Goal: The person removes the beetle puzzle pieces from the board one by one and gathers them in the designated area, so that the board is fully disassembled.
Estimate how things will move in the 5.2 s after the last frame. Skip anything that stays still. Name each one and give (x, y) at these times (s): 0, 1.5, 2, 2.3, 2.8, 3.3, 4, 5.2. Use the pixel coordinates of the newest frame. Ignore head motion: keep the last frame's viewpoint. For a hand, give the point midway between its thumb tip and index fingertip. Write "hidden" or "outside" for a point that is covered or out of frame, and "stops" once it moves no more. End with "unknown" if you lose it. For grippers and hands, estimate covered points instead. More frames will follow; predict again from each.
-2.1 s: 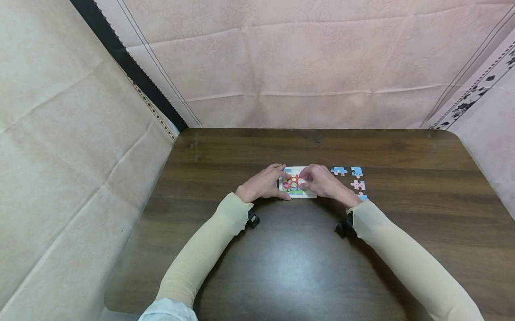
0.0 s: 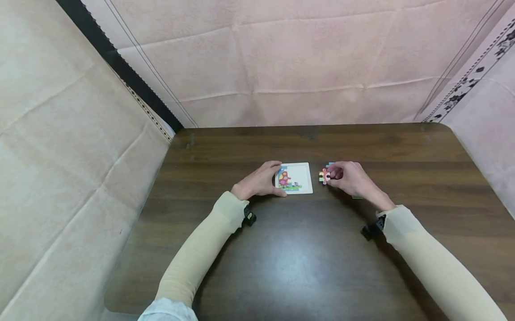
red center puzzle piece: (325, 177) (337, 179) stops
right hand: (327, 179) (339, 182) (338, 182) (338, 179) (328, 179) (307, 184) (294, 187) (294, 187)

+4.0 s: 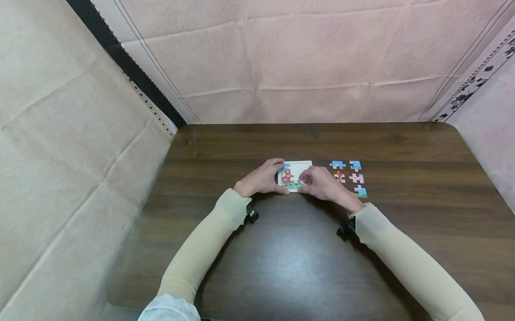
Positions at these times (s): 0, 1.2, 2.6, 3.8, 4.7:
green edge puzzle piece: (295, 185) (296, 185) (303, 184) (333, 188) (341, 192)
right hand: (297, 185) (297, 185) (303, 185) (335, 190) (342, 193)

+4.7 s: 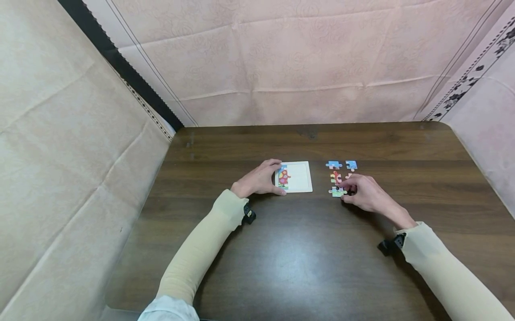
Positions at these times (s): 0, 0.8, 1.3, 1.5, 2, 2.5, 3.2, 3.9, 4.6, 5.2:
right hand: (338, 193) (339, 193) (338, 193) (339, 193) (337, 191) (318, 184) (284, 172) stops

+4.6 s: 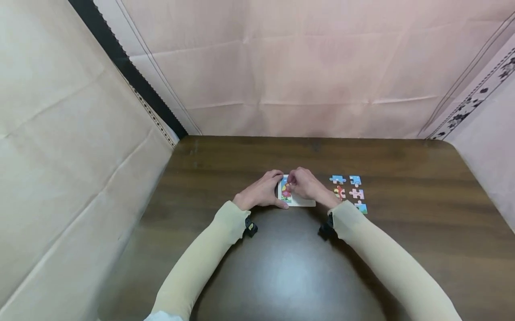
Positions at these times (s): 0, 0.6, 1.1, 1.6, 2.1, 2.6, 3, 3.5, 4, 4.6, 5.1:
blue corner puzzle piece: (285, 181) (284, 183) (285, 182) (284, 183) (284, 182) (285, 182) (285, 182) (287, 182) (292, 179) (310, 179) (318, 181)
right hand: (286, 186) (285, 187) (285, 183) (285, 187) (285, 187) (286, 184) (285, 183) (287, 182) (293, 179) (311, 180) (318, 182)

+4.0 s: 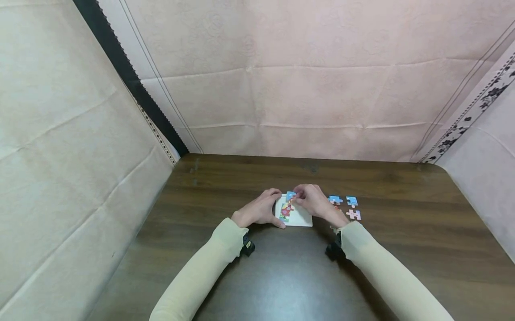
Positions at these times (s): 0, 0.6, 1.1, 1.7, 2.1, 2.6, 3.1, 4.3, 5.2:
blue corner puzzle piece: (291, 196) (308, 196) (316, 199) stops
red and yellow edge puzzle piece: (286, 209) (286, 209) (286, 209) (286, 209) (286, 209) (286, 209) (285, 209) (285, 207) (308, 207)
right hand: (292, 196) (309, 197) (316, 199) (317, 200) (310, 199) (287, 209) (283, 209) (283, 208) (309, 208)

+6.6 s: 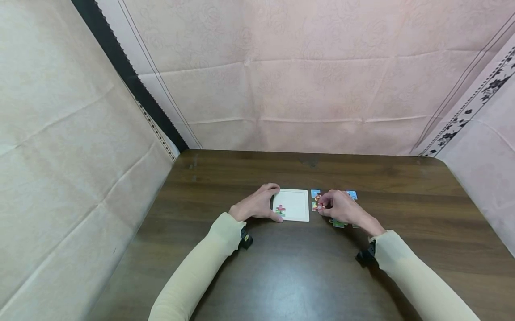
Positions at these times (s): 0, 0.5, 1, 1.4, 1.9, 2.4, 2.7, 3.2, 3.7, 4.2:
pink and green corner puzzle piece: (281, 210) (281, 210) (281, 210) (281, 210) (281, 210) (281, 210) (281, 209) (281, 210) (287, 209) (302, 210)
right hand: (318, 212) (317, 210) (302, 207) (288, 209) (281, 213) (281, 213) (281, 213) (280, 213) (287, 211) (303, 213)

